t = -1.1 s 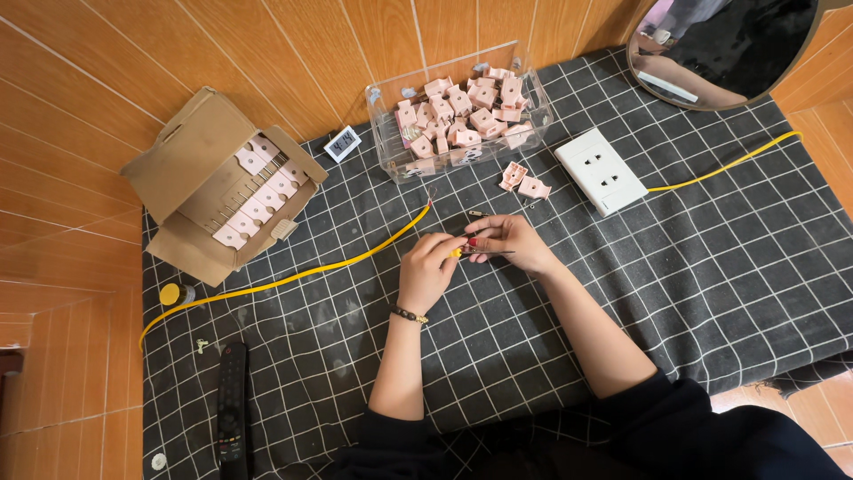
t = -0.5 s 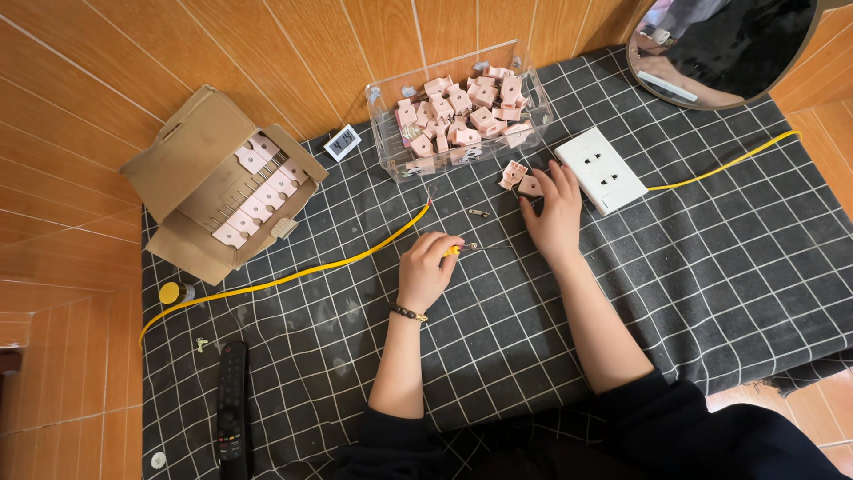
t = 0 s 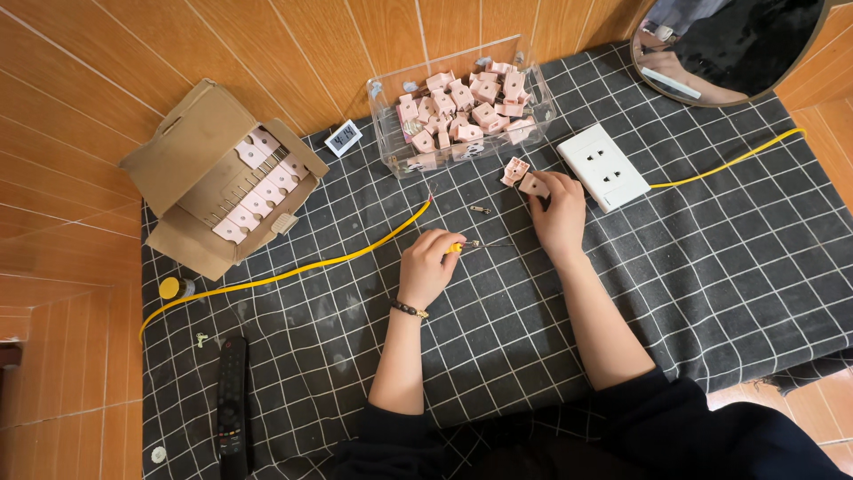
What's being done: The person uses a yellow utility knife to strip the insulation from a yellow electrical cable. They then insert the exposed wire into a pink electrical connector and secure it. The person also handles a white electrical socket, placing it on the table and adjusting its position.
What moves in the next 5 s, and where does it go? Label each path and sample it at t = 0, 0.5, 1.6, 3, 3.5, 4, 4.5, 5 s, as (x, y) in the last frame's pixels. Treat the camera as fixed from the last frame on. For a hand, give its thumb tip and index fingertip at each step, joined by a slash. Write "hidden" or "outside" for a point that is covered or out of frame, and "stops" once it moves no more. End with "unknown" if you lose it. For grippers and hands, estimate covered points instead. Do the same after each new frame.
yellow-handled screwdriver: (458, 247) (458, 247) (449, 241) (455, 248) (438, 234) (449, 227) stops
pink plastic plug half: (534, 185) (534, 183) (473, 237) (472, 246) (496, 208) (512, 195) stops
small metal plug pin: (473, 243) (473, 243) hidden hidden hidden hidden (499, 181) (496, 184)
left hand: (456, 248)/(463, 239) (455, 247)/(462, 239) (453, 236)/(457, 230) (449, 244)/(462, 238) (446, 230)/(442, 208) (452, 229)/(447, 211) (454, 225)/(447, 209) (446, 221)/(447, 219)
right hand: (530, 198)/(534, 172) (530, 190)/(532, 178) (468, 241)/(465, 220) (464, 248)/(460, 239) (490, 205)/(489, 196) (506, 185)/(508, 172) (500, 190)/(503, 172) (497, 192)/(500, 172)

